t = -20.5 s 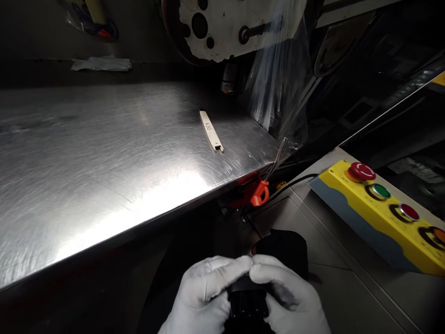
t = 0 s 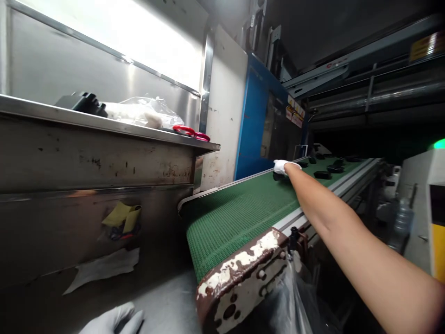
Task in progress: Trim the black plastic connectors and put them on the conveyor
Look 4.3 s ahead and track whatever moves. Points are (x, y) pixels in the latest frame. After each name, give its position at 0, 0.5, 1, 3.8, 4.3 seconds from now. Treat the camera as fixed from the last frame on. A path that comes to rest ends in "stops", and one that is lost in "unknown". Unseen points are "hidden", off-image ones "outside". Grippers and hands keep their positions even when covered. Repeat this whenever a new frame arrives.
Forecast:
black plastic connector: (280, 176) (275, 232) hidden hidden hidden

